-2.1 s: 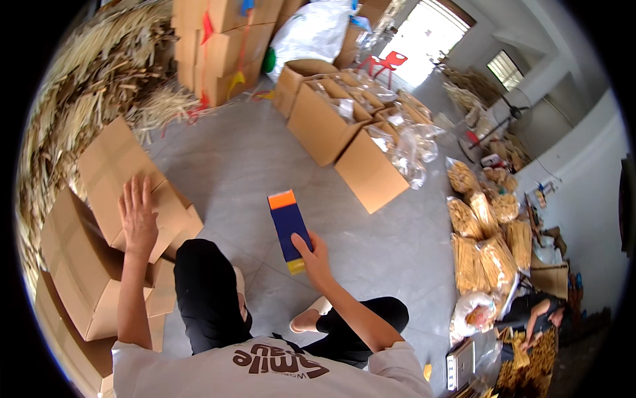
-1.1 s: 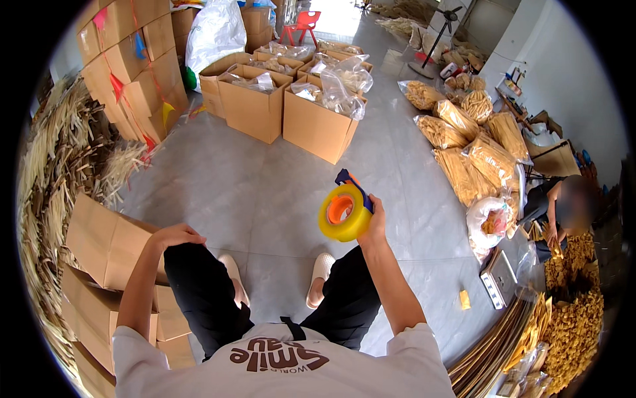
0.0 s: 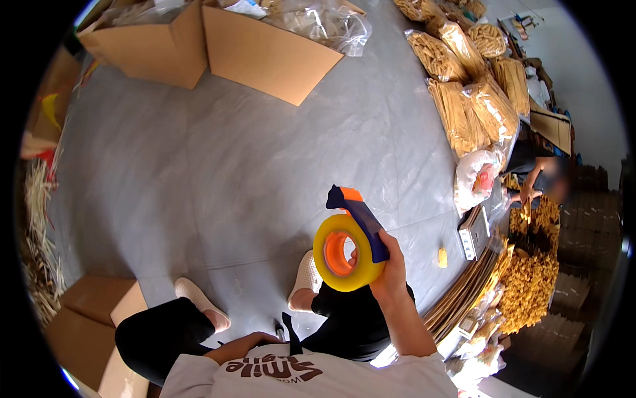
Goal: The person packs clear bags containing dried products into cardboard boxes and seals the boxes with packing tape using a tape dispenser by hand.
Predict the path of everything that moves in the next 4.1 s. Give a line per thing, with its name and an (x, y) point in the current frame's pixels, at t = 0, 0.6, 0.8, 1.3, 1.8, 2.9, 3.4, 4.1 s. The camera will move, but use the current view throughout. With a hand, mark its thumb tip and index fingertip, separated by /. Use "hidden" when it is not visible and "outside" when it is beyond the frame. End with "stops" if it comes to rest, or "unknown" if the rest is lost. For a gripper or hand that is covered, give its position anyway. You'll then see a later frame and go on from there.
blue and orange tape dispenser with yellow tape roll: (351, 242) (346, 170) (358, 171) (388, 210) (350, 189) (318, 120) (385, 109) (362, 116)
brown cardboard box: (273, 48) (273, 48) (273, 48) (273, 48) (273, 48) (273, 48) (273, 40) (231, 203)
clear bag of dried products: (303, 20) (303, 20) (303, 20) (303, 20) (303, 20) (303, 20) (293, 14) (230, 227)
left hand: (283, 338)/(274, 340) (270, 295)/(260, 299) (264, 289)/(255, 286) (272, 284)/(253, 277) (274, 283)/(265, 282) (288, 270)/(277, 271) (251, 51)/(255, 46) (211, 267)/(221, 255)
right hand: (387, 230)/(364, 229) (379, 154)/(358, 154) (390, 154)/(368, 151) (423, 195)/(402, 188) (394, 171)/(364, 169) (359, 105)/(334, 110) (424, 112)/(401, 102) (390, 104)/(368, 102)

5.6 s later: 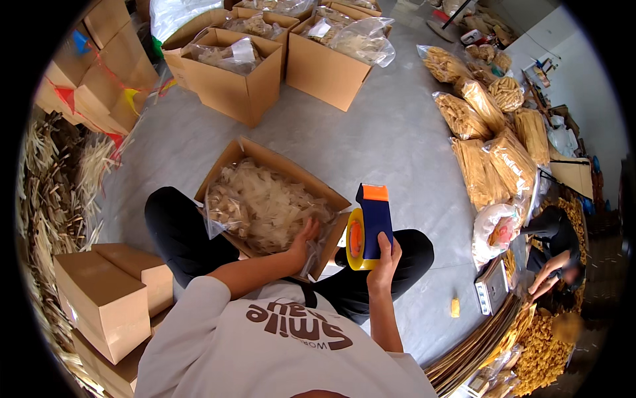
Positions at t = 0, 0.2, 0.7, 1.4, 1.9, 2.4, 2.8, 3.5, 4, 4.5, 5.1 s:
blue and orange tape dispenser with yellow tape roll: (371, 228) (360, 219) (349, 214) (358, 217) (357, 216) (360, 219) (361, 222) (379, 219) (371, 227) (348, 236) (341, 211)
brown cardboard box: (271, 209) (271, 209) (271, 209) (271, 209) (271, 209) (271, 209) (271, 209) (271, 209) (273, 209) (279, 205) (270, 189)
left hand: (303, 240)/(314, 226) (301, 245)/(313, 232) (305, 255)/(319, 242) (226, 240)/(231, 212) (259, 221)/(275, 218) (290, 228)/(297, 225) (317, 247)/(330, 222) (253, 180)/(260, 164) (225, 181)/(222, 177) (226, 177)/(213, 177) (211, 172)/(204, 172)
right hand: (383, 232)/(374, 235) (367, 226)/(366, 222) (364, 217)/(361, 217) (376, 221)/(368, 219) (373, 222)/(366, 219) (376, 225)/(369, 223) (377, 229)/(373, 226) (394, 231)/(388, 226) (365, 232)/(368, 227) (329, 240)/(359, 241) (325, 212)/(339, 214)

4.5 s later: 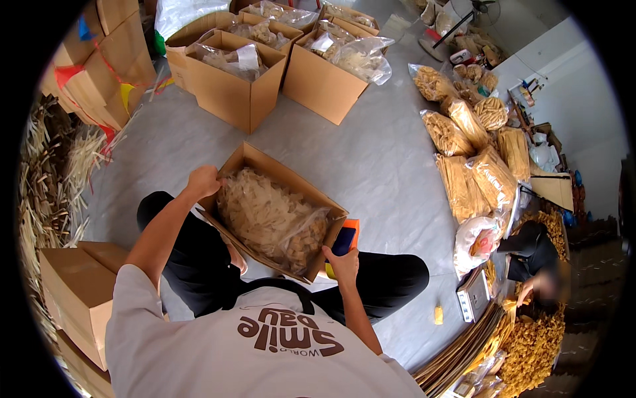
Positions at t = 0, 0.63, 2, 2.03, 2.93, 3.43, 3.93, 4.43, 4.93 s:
blue and orange tape dispenser with yellow tape roll: (342, 245) (336, 221) (334, 234) (334, 234) (343, 241) (289, 212) (300, 216) (292, 209) (316, 198)
brown cardboard box: (274, 213) (267, 197) (260, 205) (260, 205) (260, 205) (260, 204) (261, 210) (261, 210) (266, 203)
clear bag of dried products: (273, 218) (265, 203) (265, 206) (265, 207) (263, 206) (257, 198) stops
left hand: (224, 181)/(211, 181) (210, 175)/(203, 175) (297, 248)/(306, 227) (296, 248)/(306, 228) (290, 252)/(302, 230) (218, 166)/(214, 148) (237, 212)/(239, 179) (214, 248)/(224, 214) (236, 210)/(236, 186)
right hand: (324, 248)/(351, 250) (321, 221)/(333, 224) (317, 237)/(332, 239) (317, 237)/(333, 239) (362, 241)/(350, 240) (294, 209)/(290, 215) (310, 209)/(303, 215) (299, 207)/(294, 214) (320, 206)/(320, 204)

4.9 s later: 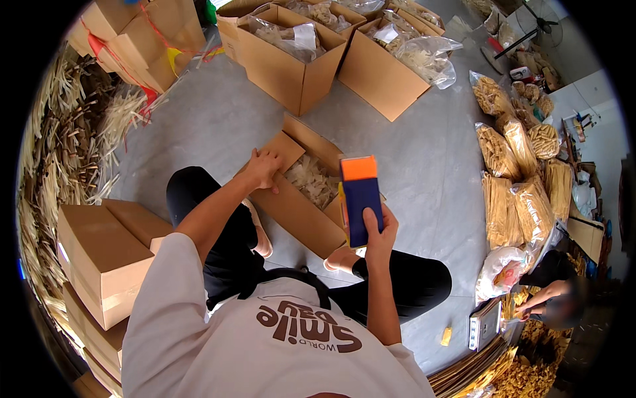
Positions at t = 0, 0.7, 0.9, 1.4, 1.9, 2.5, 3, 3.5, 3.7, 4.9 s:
blue and orange tape dispenser with yellow tape roll: (361, 201) (368, 194) (425, 161) (345, 198) (361, 190) (370, 180) (371, 186) (368, 183) (345, 187) (331, 205)
brown cardboard box: (306, 189) (306, 189) (308, 188) (299, 195) (299, 195) (301, 197) (301, 199) (304, 200) (300, 202) (306, 202)
left hand: (274, 193)/(278, 168) (315, 210)/(316, 182) (316, 210)/(316, 185) (313, 212)/(312, 184) (305, 207)/(311, 188) (298, 207)/(310, 192) (294, 209)/(309, 189) (298, 207)/(310, 189) (298, 207)/(309, 190) (288, 163)/(287, 150)
right hand: (363, 210)/(364, 207) (376, 201)/(374, 199) (445, 165)/(432, 159) (357, 189)/(350, 197) (380, 181)/(370, 182) (390, 168)/(378, 164) (395, 174)/(381, 169) (384, 174)/(373, 178) (366, 188)/(356, 193) (345, 204)/(337, 209)

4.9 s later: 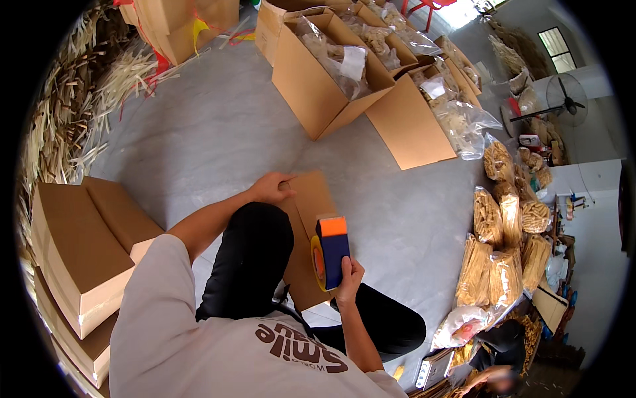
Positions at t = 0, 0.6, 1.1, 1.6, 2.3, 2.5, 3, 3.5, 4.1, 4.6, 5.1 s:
blue and orange tape dispenser with yellow tape roll: (331, 254) (314, 224) (311, 212) (313, 233) (311, 228) (314, 248) (330, 298) (310, 238) (316, 252) (335, 290) (299, 249)
brown cardboard box: (303, 239) (307, 240) (307, 240) (307, 240) (307, 240) (307, 240) (303, 230) (285, 165) (282, 171) stops
left hand: (294, 194)/(295, 177) (297, 189)/(299, 176) (299, 183)/(298, 185) (279, 177)/(274, 176) (294, 180)/(287, 186) (297, 183)/(291, 181) (292, 178)/(292, 163) (300, 174)/(315, 157) (292, 186)/(313, 171) (267, 182)/(281, 157) (271, 178)/(285, 153)
right hand: (345, 258)/(335, 258) (328, 229)/(318, 228) (316, 221)/(316, 215) (318, 242)/(318, 236) (317, 233)/(314, 232) (324, 252)/(322, 248) (337, 299)/(335, 301) (318, 238)/(318, 241) (323, 256)/(325, 252) (337, 301)/(339, 296) (288, 233)/(297, 241)

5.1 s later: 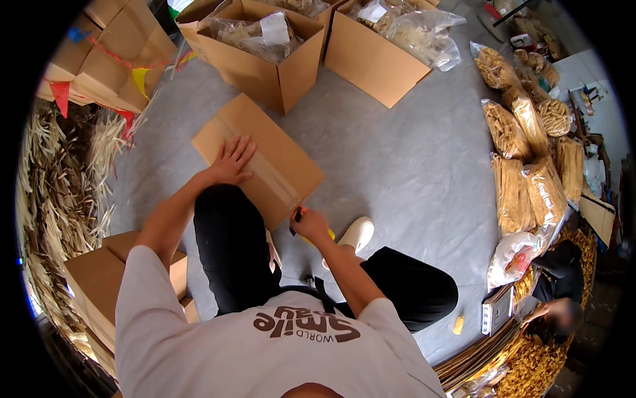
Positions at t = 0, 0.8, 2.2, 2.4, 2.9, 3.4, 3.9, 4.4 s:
blue and orange tape dispenser with yellow tape roll: (306, 227) (393, 212) (357, 263) (355, 265) (348, 266) (344, 267) (329, 264) (313, 245)
brown cardboard box: (258, 161) (321, 188) stops
left hand: (249, 171)/(252, 143) (276, 207)/(258, 191) (350, 221)/(352, 225) (349, 225)/(351, 228) (334, 213)/(338, 225) (329, 215)/(336, 222) (301, 213)/(313, 221) (280, 214)/(287, 213)
right hand: (288, 215)/(304, 219) (399, 219)/(395, 219) (365, 282)/(367, 261) (363, 285)/(366, 264) (356, 286)/(358, 267) (352, 286)/(356, 267) (344, 280)/(341, 261) (325, 261)/(328, 242)

